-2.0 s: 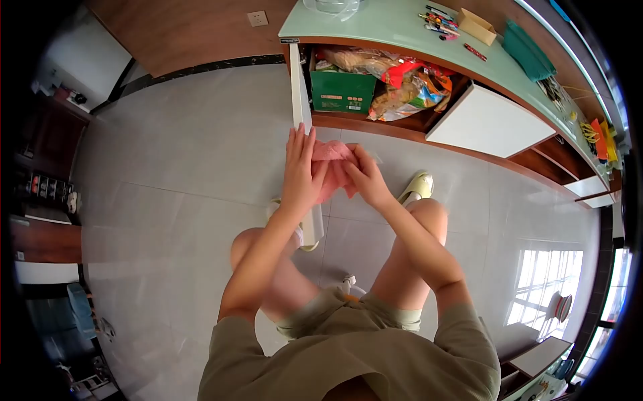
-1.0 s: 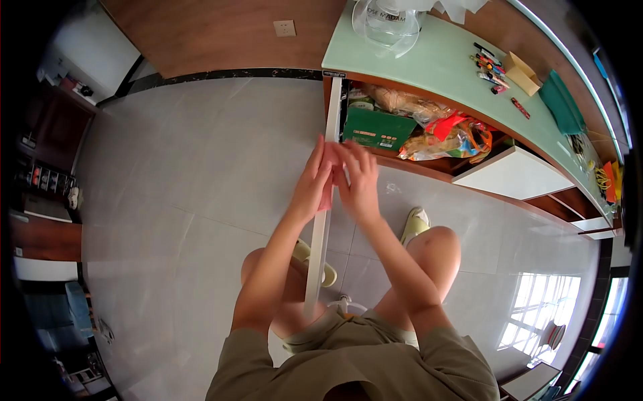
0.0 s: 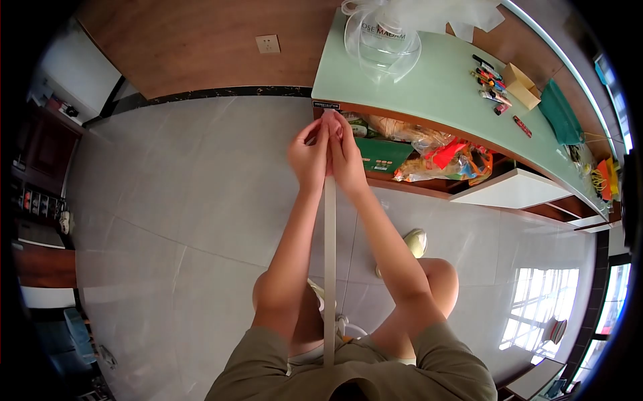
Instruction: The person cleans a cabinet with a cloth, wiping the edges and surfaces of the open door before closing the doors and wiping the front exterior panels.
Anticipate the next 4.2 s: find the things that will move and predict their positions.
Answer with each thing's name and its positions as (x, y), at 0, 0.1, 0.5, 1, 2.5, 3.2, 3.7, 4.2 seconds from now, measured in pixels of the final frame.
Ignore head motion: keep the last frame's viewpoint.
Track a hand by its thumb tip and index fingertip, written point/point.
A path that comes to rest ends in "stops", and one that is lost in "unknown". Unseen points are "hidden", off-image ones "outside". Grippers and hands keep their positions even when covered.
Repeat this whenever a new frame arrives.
pink cloth: (331, 122) (331, 123) (329, 123) (329, 159) (304, 337) (251, 300) (270, 241) (309, 166)
left hand: (323, 124)/(322, 121) (324, 122)/(324, 118) (321, 129)/(324, 115) (321, 167)/(321, 149) (301, 360)/(294, 327) (279, 325)/(266, 303) (288, 265)/(288, 238) (313, 186)/(320, 160)
right hand: (333, 135)/(335, 116) (333, 132)/(335, 113) (327, 138)/(330, 113) (329, 180)/(331, 152) (306, 351)/(314, 323) (242, 323)/(257, 293) unknown

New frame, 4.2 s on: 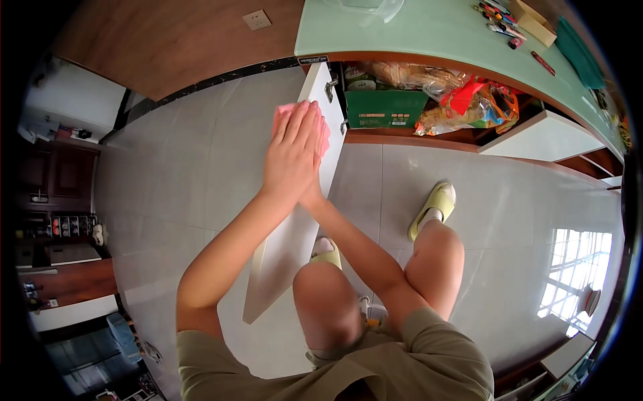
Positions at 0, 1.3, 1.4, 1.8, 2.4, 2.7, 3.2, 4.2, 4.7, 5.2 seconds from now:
pink cloth: (304, 125) (329, 84) (331, 82) (326, 110) (338, 113) (342, 117) (343, 120) (346, 125) (332, 159) (335, 146)
left hand: (313, 146)/(315, 116) (333, 115)/(342, 88) (337, 110)/(346, 83) (326, 143)/(335, 113) (334, 132)/(336, 115) (336, 134)/(341, 118) (334, 135)/(338, 120) (343, 142)/(347, 126) (337, 178)/(339, 160) (326, 160)/(332, 146)

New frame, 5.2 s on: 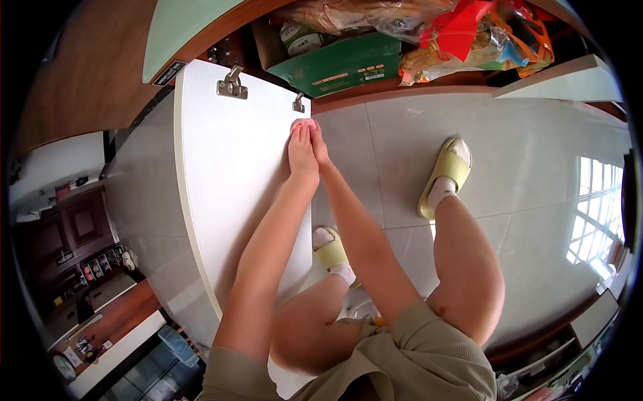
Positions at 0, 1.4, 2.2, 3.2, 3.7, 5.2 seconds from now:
pink cloth: (303, 126) (303, 223) (301, 164) (253, 125) (201, 150) (292, 147)
left hand: (299, 145)/(302, 126) (311, 257)/(308, 233) (305, 192)/(305, 167) (252, 180)/(253, 135) (212, 242)/(200, 190) (289, 189)/(300, 154)
right hand: (303, 130)/(304, 122) (308, 226)/(305, 219) (298, 166)/(306, 151) (245, 137)/(271, 105) (200, 164)/(201, 116) (290, 152)/(297, 128)

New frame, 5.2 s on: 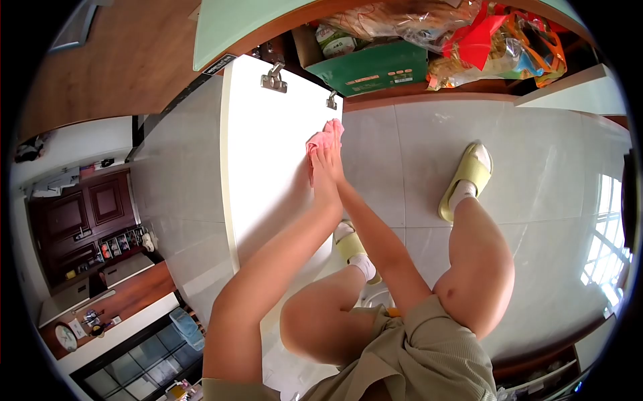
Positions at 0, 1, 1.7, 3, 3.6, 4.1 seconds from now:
pink cloth: (323, 141) (264, 170) (277, 211) (321, 180) (327, 175) (325, 205)
left hand: (319, 180)/(331, 148) (274, 243)/(267, 204) (295, 272)/(284, 244) (331, 215)/(324, 192) (338, 206)/(331, 180) (337, 231)/(335, 207)
right hand: (321, 145)/(329, 124) (260, 180)/(265, 140) (280, 222)/(276, 191) (320, 184)/(329, 162) unknown

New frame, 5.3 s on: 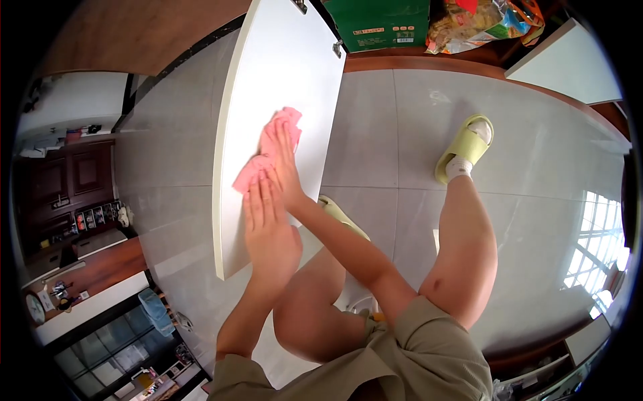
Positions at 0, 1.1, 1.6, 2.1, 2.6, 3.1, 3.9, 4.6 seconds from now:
pink cloth: (268, 150) (229, 205) (240, 177) (265, 152) (312, 146) (312, 149) (316, 152) (320, 128)
left hand: (280, 226)/(270, 179) (266, 262)/(227, 243) (244, 233)/(218, 206) (269, 204)/(258, 175) (318, 183)/(313, 155) (313, 194)/(311, 168) (319, 177)/(321, 155) (320, 172)/(317, 148)
right hand: (262, 164)/(268, 128) (227, 213)/(232, 162) (237, 194)/(251, 137) (260, 165)/(265, 123) (310, 154)/(319, 129) (304, 160)/(311, 133) (322, 147)/(329, 141) (314, 139)/(321, 115)

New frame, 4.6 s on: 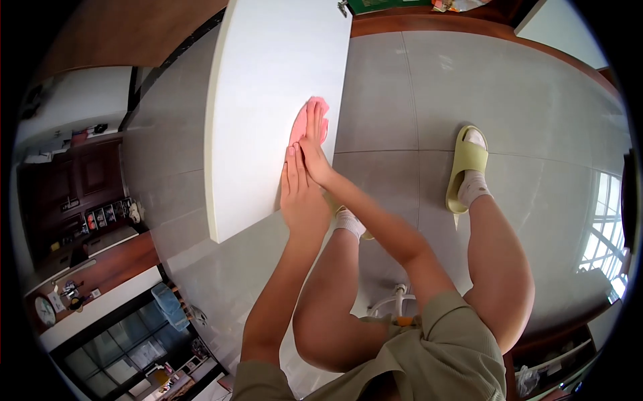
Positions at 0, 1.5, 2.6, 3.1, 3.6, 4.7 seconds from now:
pink cloth: (309, 121) (222, 252) (281, 214) (307, 201) (321, 197) (311, 211)
left hand: (312, 186)/(306, 152) (256, 306)/(222, 268) (294, 248)/(282, 223) (311, 225)/(310, 207) (318, 210)/(326, 194) (314, 219)/(322, 205)
right hand: (302, 137)/(312, 101) (224, 283)/(208, 260) (279, 245)/(274, 216) (307, 227)/(307, 198) (322, 218)/(320, 196) (316, 222)/(319, 203)

